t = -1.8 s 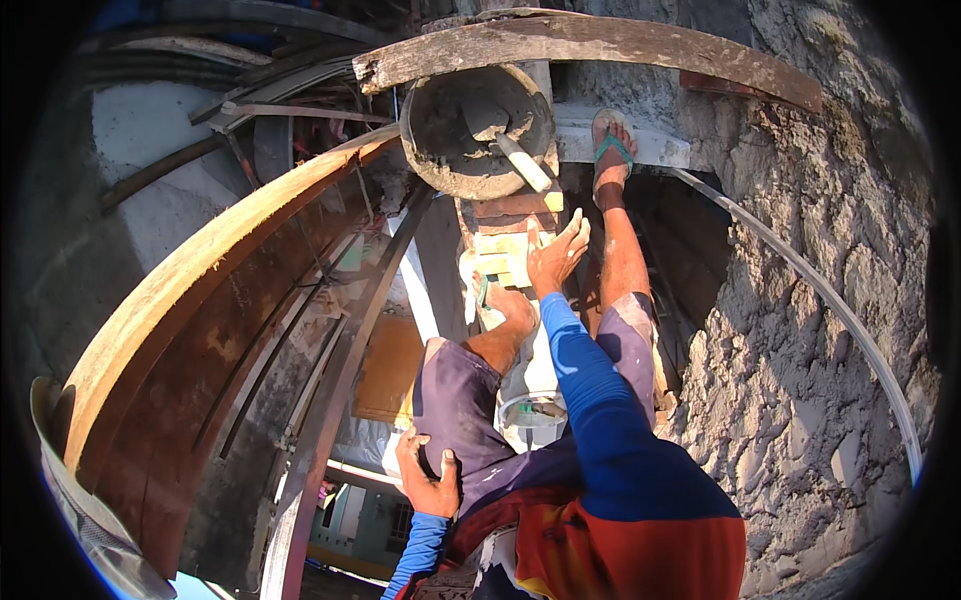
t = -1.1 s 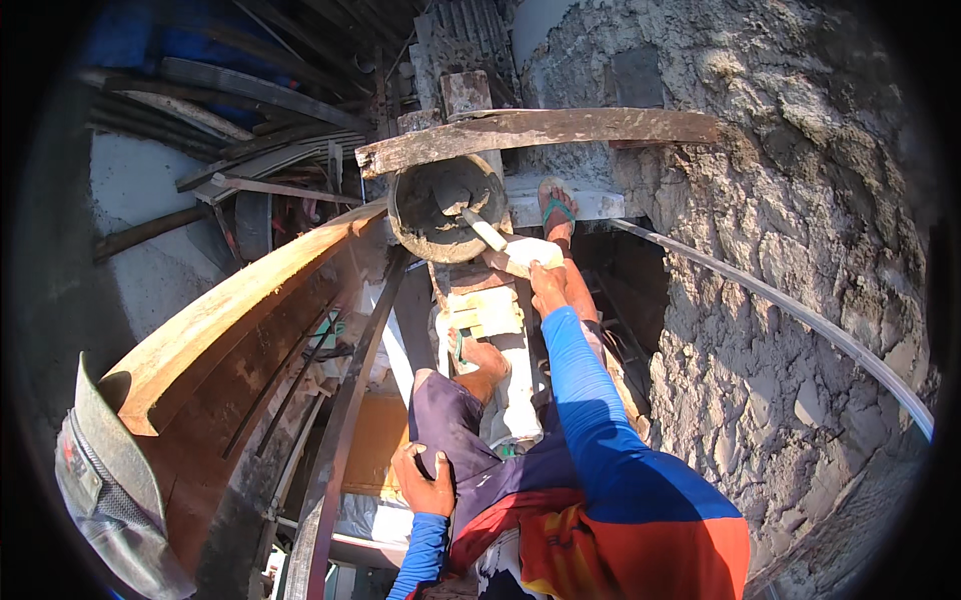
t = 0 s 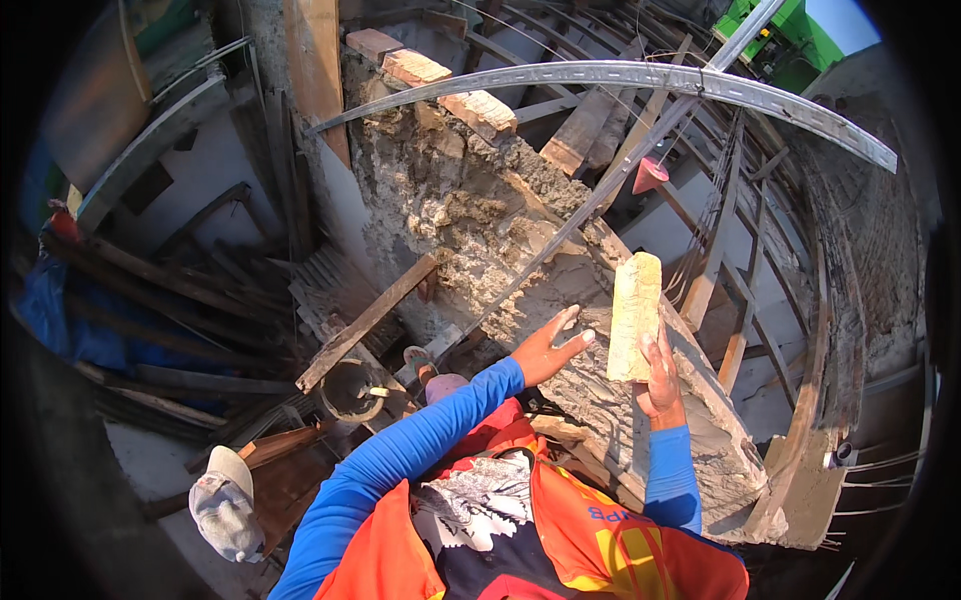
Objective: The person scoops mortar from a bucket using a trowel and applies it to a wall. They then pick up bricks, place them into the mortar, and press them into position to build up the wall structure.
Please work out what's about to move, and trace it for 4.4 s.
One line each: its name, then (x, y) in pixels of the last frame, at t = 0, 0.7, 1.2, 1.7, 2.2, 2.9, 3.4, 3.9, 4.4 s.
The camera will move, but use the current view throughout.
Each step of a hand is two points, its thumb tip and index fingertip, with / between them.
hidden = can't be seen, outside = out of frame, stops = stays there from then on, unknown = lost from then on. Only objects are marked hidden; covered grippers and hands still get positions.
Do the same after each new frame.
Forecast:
pale orange clay brick: (635, 316) (578, 175) (564, 176) (559, 172) (557, 173) stops
left hand: (588, 339)/(574, 306) (372, 449)/(369, 448) (369, 431)/(367, 430) (373, 441)/(371, 440) (374, 431)/(374, 431) (372, 431)/(372, 430) (371, 432)/(371, 432) (371, 437)/(370, 435) (363, 435)/(364, 435)
right hand: (648, 338)/(644, 312) (589, 203)/(592, 168) (574, 200)/(573, 166) (570, 192)/(569, 159) (564, 189)/(561, 160) (567, 189)/(561, 159) (564, 190)/(560, 160) (564, 190)/(560, 161) (557, 184)/(552, 152)

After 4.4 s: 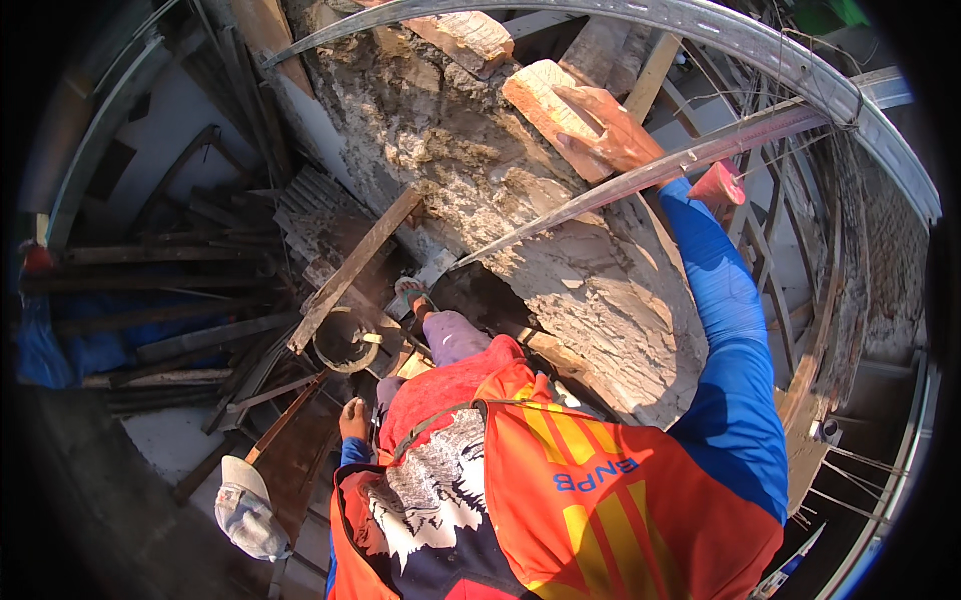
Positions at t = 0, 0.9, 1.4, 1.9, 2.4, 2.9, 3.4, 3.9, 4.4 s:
left hand: (359, 399)/(360, 397) (368, 405)/(368, 402) (362, 398)/(361, 394) (350, 407)/(346, 405) (362, 401)/(359, 398) (338, 383)/(337, 378) (388, 229)/(384, 204) (498, 142)/(494, 109) (463, 26)/(425, 2)
right hand: (567, 136)/(561, 89) (561, 139)/(559, 94) (563, 140)/(561, 95) (477, 63)/(492, 18) (472, 68)/(480, 25) (608, 72)/(619, 46) (665, 318)/(685, 299) (674, 308)/(690, 296) (674, 312)/(686, 300)

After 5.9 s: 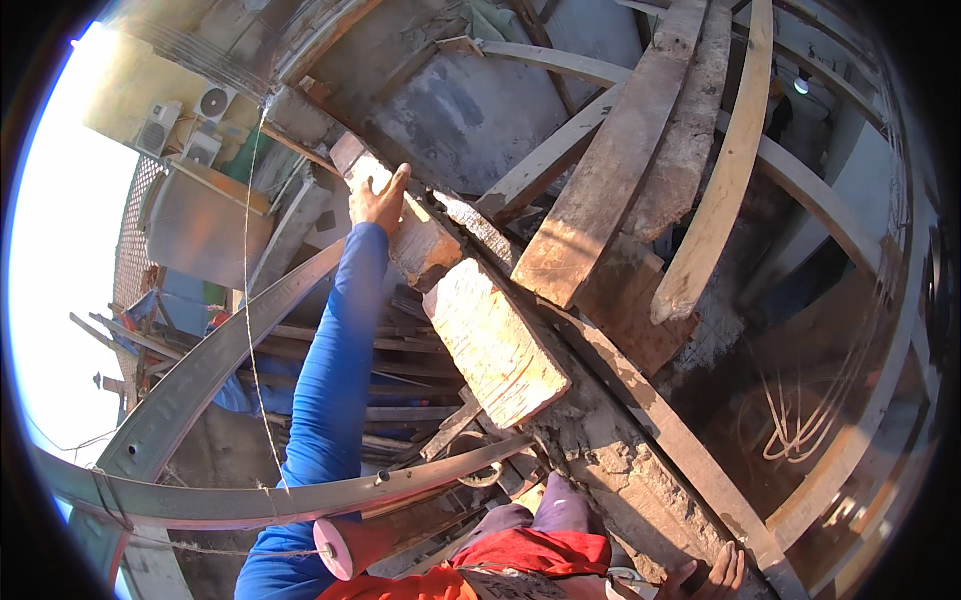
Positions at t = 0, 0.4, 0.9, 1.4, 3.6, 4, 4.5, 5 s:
left hand: (405, 165)/(370, 181) (410, 170)/(397, 177) (396, 176)/(384, 189) (421, 212)/(397, 194) (423, 282)/(409, 229) (449, 263)/(444, 217) (409, 189)/(403, 170) (375, 370)/(370, 349)

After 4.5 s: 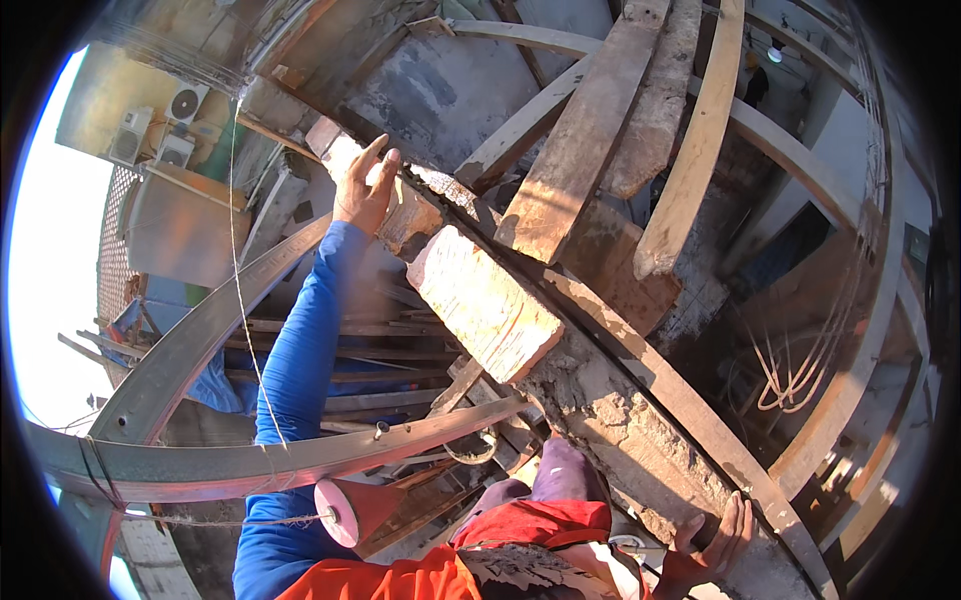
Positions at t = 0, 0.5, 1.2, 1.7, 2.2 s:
left hand: (396, 155)/(389, 139) (368, 339)/(362, 319) (428, 495)/(428, 486) (477, 475)/(471, 474) (464, 450)/(460, 449)
right hand: (710, 516)/(738, 499) (711, 509)/(746, 494) (704, 537)/(723, 534) (489, 445)/(490, 434) (488, 451)/(501, 446)

